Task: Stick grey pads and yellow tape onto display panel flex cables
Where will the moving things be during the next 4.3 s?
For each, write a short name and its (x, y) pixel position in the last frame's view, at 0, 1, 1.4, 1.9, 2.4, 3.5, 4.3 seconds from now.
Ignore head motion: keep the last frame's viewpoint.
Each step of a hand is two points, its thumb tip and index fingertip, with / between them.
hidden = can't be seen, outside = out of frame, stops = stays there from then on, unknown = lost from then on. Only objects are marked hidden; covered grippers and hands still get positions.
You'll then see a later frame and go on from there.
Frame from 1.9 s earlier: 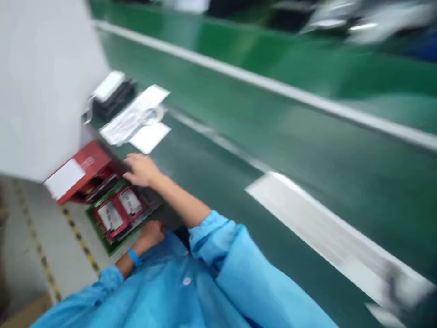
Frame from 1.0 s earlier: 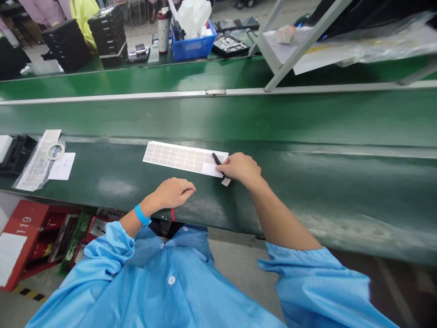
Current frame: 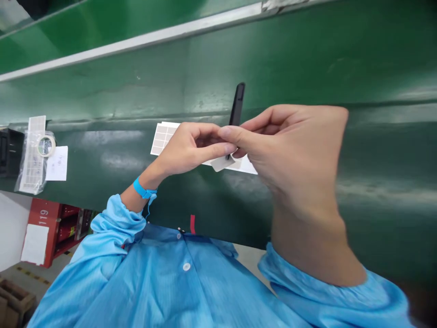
black tweezers: (236, 117) (254, 125) (255, 125) (256, 124) (242, 129) (302, 103) (339, 101)
small grey adhesive pad: (222, 163) (224, 156) (222, 158) (223, 159) (215, 154) (265, 116) (303, 117)
left hand: (241, 151)/(237, 149) (198, 140)/(198, 143) (200, 137)/(197, 143) (199, 138)/(196, 144) (189, 138)/(187, 145) (196, 143)/(188, 126) (248, 208)/(237, 192)
right hand: (214, 128)/(234, 136) (233, 126)/(251, 129) (232, 125)/(250, 130) (234, 125)/(251, 130) (234, 124)/(244, 128) (298, 100)/(308, 101) (338, 96)/(347, 97)

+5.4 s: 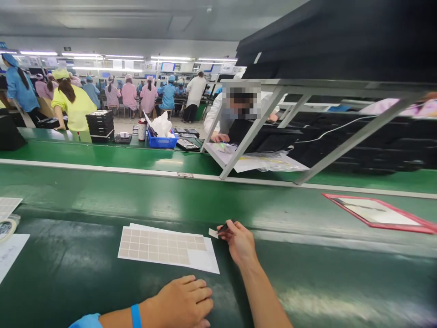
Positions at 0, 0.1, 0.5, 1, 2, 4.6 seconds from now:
small grey adhesive pad: (213, 233) (213, 233) (211, 234) (211, 226) (211, 224) (217, 233)
left hand: outside/(212, 304) outside/(212, 304) outside/(213, 305) (205, 314)/(213, 296) (203, 311)/(213, 297) (209, 325)/(207, 305)
right hand: (225, 220)/(227, 226) (225, 220)/(227, 226) (223, 220)/(227, 227) (226, 210)/(222, 217) (226, 211)/(222, 216) (226, 224)/(229, 226)

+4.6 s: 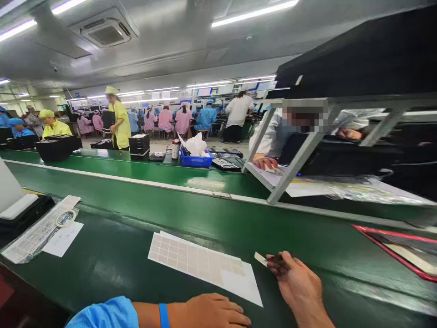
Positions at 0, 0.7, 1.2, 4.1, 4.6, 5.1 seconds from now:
black tweezers: (277, 261) (418, 311) outside hidden hidden outside
small grey adhesive pad: (261, 259) (387, 303) outside hidden hidden outside
display panel on pink bubble wrap: (408, 254) (408, 254) (408, 254) (278, 307) (279, 309) (283, 312)
left hand: outside (283, 283)/(267, 280) (348, 224)/(335, 217) (239, 327)/outside (230, 317)/outside (235, 325)/outside
right hand: (273, 250)/(278, 254) (425, 306)/(426, 311) outside unknown

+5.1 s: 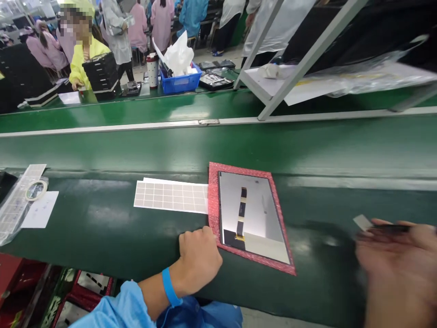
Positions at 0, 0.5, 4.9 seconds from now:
black tweezers: (399, 229) (342, 212) hidden
small grey adhesive pad: (363, 222) (297, 219) (266, 249)
display panel on pink bubble wrap: (249, 213) (255, 206) (266, 212)
left hand: (212, 239)/(209, 242) (211, 235)/(205, 245) (245, 253)/(256, 243)
right hand: (405, 225)/(395, 222) (345, 203)/(339, 209) unknown

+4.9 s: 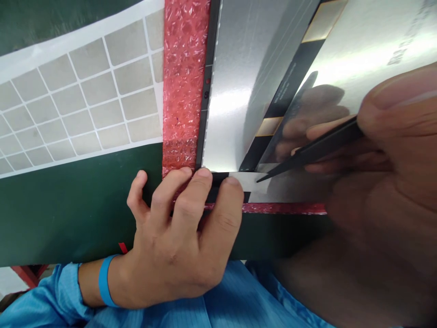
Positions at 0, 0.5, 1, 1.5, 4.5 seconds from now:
small grey adhesive pad: (247, 181) (245, 180) (195, 148) stops
left hand: (205, 206)/(231, 184) (204, 205)/(228, 183) (194, 206)/(222, 181) (195, 185)/(215, 150) unknown

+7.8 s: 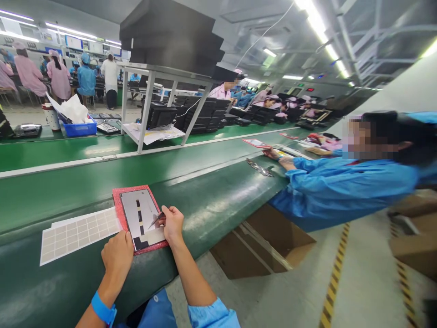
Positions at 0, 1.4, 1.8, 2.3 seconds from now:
black tweezers: (157, 219) (158, 216) (161, 217) (186, 213)
left hand: (127, 233)/(128, 243) (126, 231)/(126, 242) (129, 232)/(127, 245) (135, 228)/(129, 229)
right hand: (162, 205)/(168, 212) (165, 199)/(168, 209) (166, 202)/(171, 211) (177, 202)/(179, 207)

